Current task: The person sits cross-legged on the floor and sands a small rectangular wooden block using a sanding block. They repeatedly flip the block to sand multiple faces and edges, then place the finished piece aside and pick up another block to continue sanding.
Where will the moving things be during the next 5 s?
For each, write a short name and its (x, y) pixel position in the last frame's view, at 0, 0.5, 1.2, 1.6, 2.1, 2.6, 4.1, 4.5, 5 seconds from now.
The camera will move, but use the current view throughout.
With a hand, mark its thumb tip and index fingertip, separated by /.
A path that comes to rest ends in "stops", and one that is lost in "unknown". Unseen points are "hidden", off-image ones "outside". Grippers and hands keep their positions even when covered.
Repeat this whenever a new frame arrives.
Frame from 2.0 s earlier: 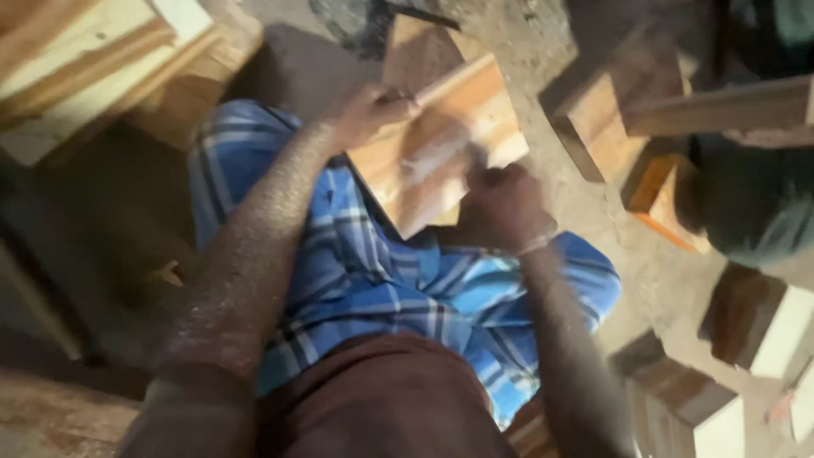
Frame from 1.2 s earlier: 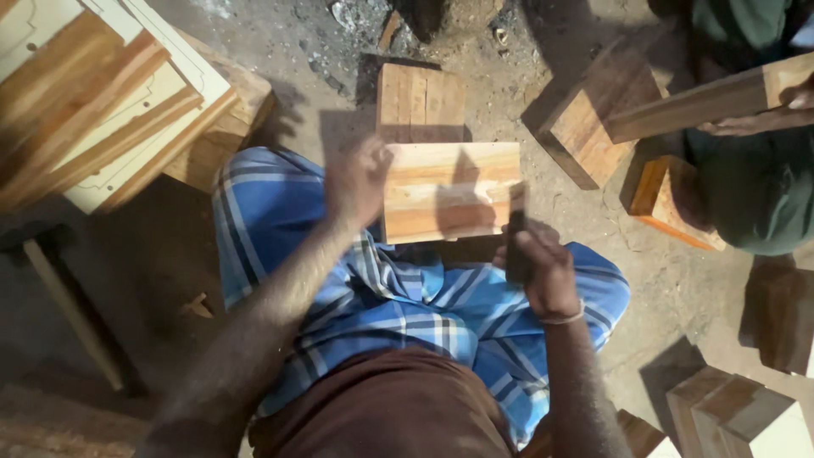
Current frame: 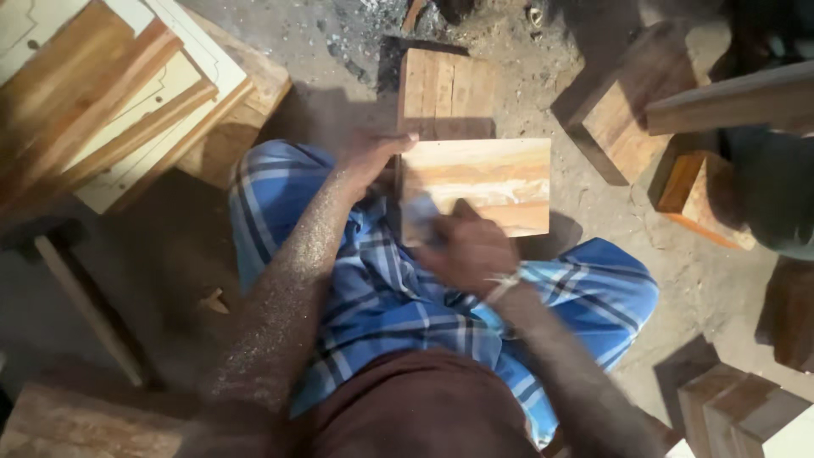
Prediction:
striped wooden block with reddish grain: (476, 188) (456, 138) (487, 129) (475, 141) (476, 144) (478, 138) (476, 137) (464, 135) (464, 134)
flat metal scraper with dark grip: (425, 219) (615, 34) outside (521, 125) (526, 76) (525, 260) (569, 212) (540, 172) (568, 162)
left hand: (412, 140)/(409, 143) (401, 152)/(377, 134) (525, 199)/(498, 111) (474, 151)/(454, 112) (467, 145)/(448, 114) (502, 130)/(449, 79) (471, 161)/(482, 110) (468, 155)/(470, 123) (474, 163)/(476, 108)
right hand: (427, 249)/(442, 225) (627, 61)/(632, 34) outside (514, 150)/(523, 111) (541, 123)/(530, 96) (523, 298)/(526, 281) (558, 246)/(566, 214) (531, 183)/(537, 159) (570, 208)/(562, 174)

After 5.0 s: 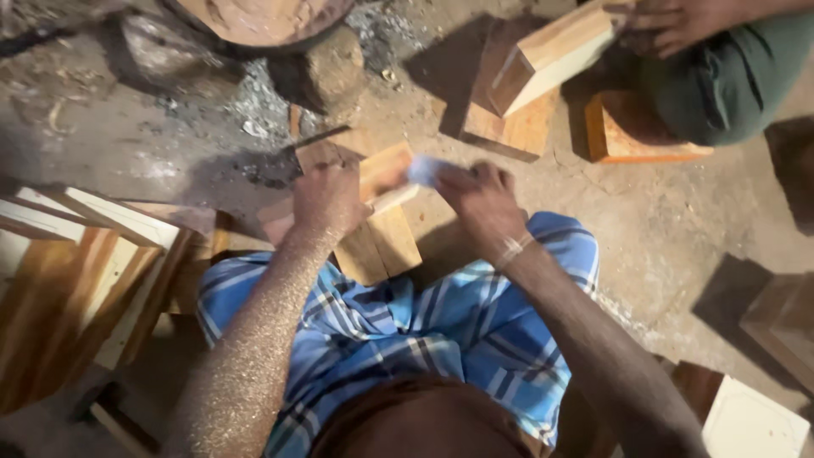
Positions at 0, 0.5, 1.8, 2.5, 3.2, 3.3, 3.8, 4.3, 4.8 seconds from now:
flat metal scraper with dark grip: (432, 172) (436, 183) (416, 271) (440, 183) (313, 11) (341, 30) (357, 151) (371, 196) (474, 240)
left hand: (370, 208)/(349, 168) (356, 175)/(302, 167) (323, 205)/(322, 201) (322, 177)/(304, 194) (387, 224)/(333, 199) (403, 236)/(368, 220) (333, 213)/(309, 180) (329, 214)/(303, 176) (360, 193)/(367, 139)
right hand: (457, 206)/(433, 183) (444, 215)/(440, 185) (433, 304)/(420, 283) (464, 208)/(450, 187) outside/(318, 2) (363, 20)/(366, 21) (394, 190)/(374, 165) (425, 228)/(390, 207) (489, 281)/(484, 250)

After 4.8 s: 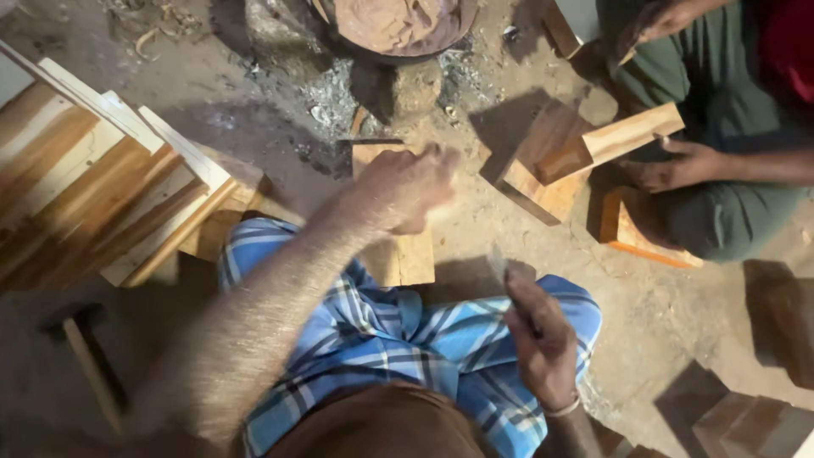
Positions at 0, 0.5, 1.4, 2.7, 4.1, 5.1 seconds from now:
striped wooden block with reddish grain: (413, 197) (412, 204) (409, 210) (401, 203) (400, 212) (403, 214)
flat metal scraper with dark grip: (506, 274) (435, 186) (476, 265) (427, 150) (426, 189) (461, 302)
left hand: (421, 201)/(443, 158) (395, 258)/(397, 208) (413, 272)/(393, 206) (385, 170)/(375, 157) (372, 221)/(384, 186) (413, 157)/(376, 108)
right hand: (509, 314)/(513, 285) (451, 223)/(445, 195) (499, 305)/(485, 277) (432, 185)/(430, 162) (434, 221)/(433, 194) (471, 335)/(465, 317)

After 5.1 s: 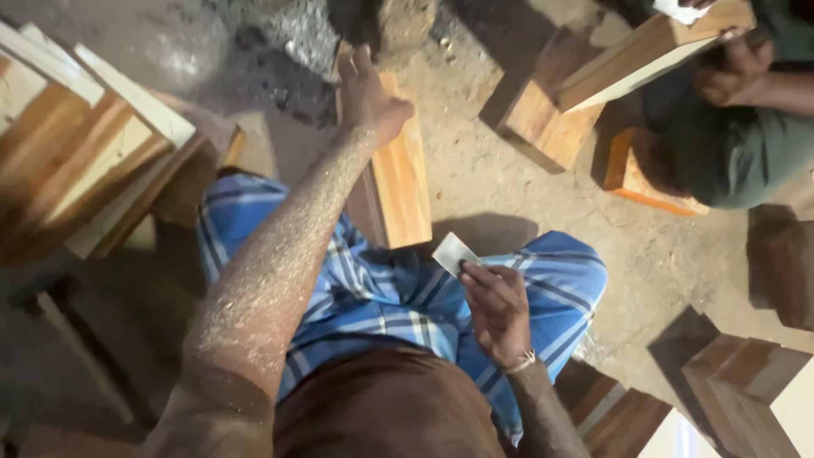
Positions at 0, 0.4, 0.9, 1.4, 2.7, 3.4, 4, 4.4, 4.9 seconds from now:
striped wooden block with reddish grain: (394, 165) (374, 138) (396, 142) (392, 154) (377, 153) (326, 101) (384, 147) stops
flat metal scraper with dark grip: (459, 258) (479, 234) (480, 215) (447, 92) (449, 212) outside (444, 113) (395, 65) (480, 211)
left hand: (404, 99)/(359, 40) (393, 78)/(341, 8) (435, 204)/(405, 174) (427, 252)/(392, 184) (363, 148)/(331, 96) (421, 208)/(429, 197) (386, 226)/(394, 182) (382, 224)/(385, 168) (409, 232)/(385, 163)
right hand: (470, 292)/(464, 274) (480, 265)/(486, 233) (477, 244)/(481, 208) (450, 138)/(448, 110) (510, 251)/(476, 216) outside (457, 148)/(452, 111) (437, 107)/(404, 78) (517, 266)/(487, 231)

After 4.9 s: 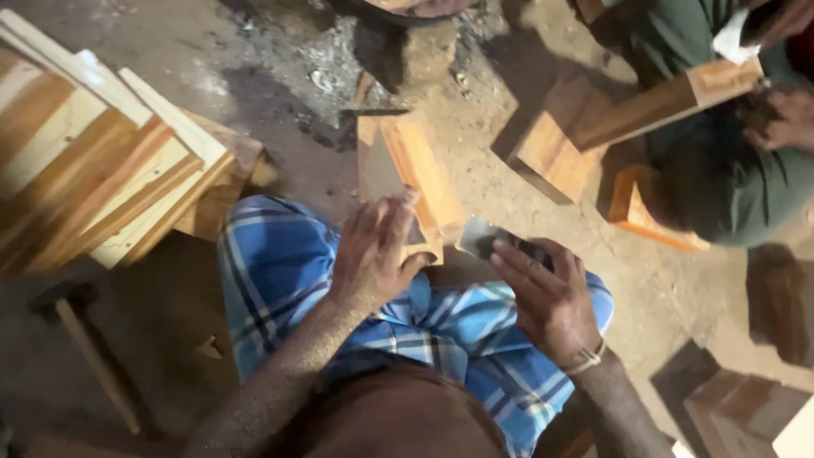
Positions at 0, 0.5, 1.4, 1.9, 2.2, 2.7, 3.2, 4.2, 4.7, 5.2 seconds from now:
striped wooden block with reddish grain: (410, 181) (354, 131) hidden hidden hidden hidden outside hidden hidden hidden
flat metal scraper with dark grip: (493, 242) (500, 235) (639, 372) (654, 409) (664, 434) outside (528, 288) (383, 228) (430, 177) (445, 158)
wooden block with cream face: hidden hidden outside outside outside (655, 410) (402, 193) (400, 192) (390, 198) (391, 201)
left hand: (426, 258)/(410, 195) (373, 171)/(318, 132) (464, 259)/(474, 220) (491, 267)/(500, 242) (503, 264)/(510, 245) (540, 292)/(550, 275) (389, 205)/(375, 189) (385, 167)/(383, 177) (381, 174)/(369, 194) (383, 179)/(377, 192)
right hand: (527, 296)/(500, 261) (513, 269)/(513, 238) (605, 381)/(608, 370) outside/(767, 457) (801, 457)/(774, 454) outside (530, 298)/(513, 284) (396, 258)/(391, 233) (438, 207)/(436, 185) (436, 177)/(452, 173)

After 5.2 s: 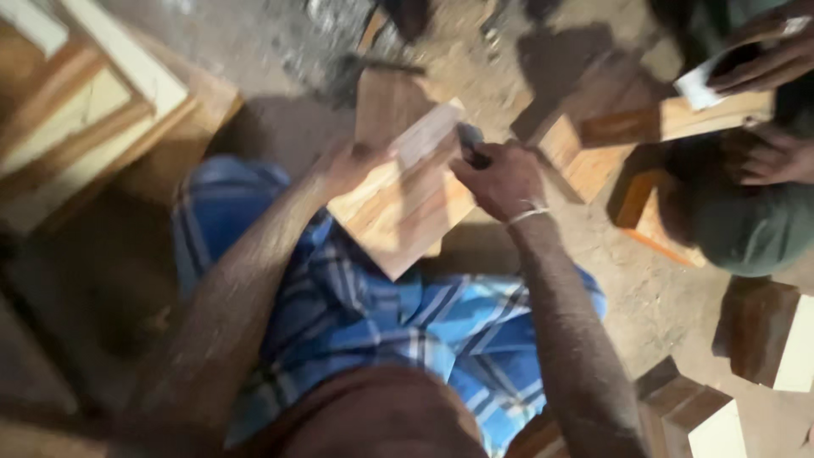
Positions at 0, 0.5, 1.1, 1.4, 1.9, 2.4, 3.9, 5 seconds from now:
flat metal scraper with dark grip: (471, 145) (418, 246) (438, 228) (472, 194) (451, 205) (382, 247) (467, 289) (482, 113)
wooden block with cream face: (404, 191) (412, 190) (417, 192) (419, 189) (419, 188) (422, 181) (455, 191) (448, 210)
left hand: (392, 155)/(381, 165) (408, 153)/(394, 133) (406, 156)/(394, 139) (398, 161)/(374, 155) (402, 157)/(359, 140) (415, 157)/(376, 146) (426, 161)/(415, 130) (377, 218)/(413, 174)
right hand: (458, 168)/(475, 163) (409, 279)/(415, 239) (439, 250)/(444, 222) (478, 217)/(483, 190) (430, 221)/(447, 221) (370, 258)/(402, 255) (474, 327)/(471, 303) (483, 143)/(487, 115)

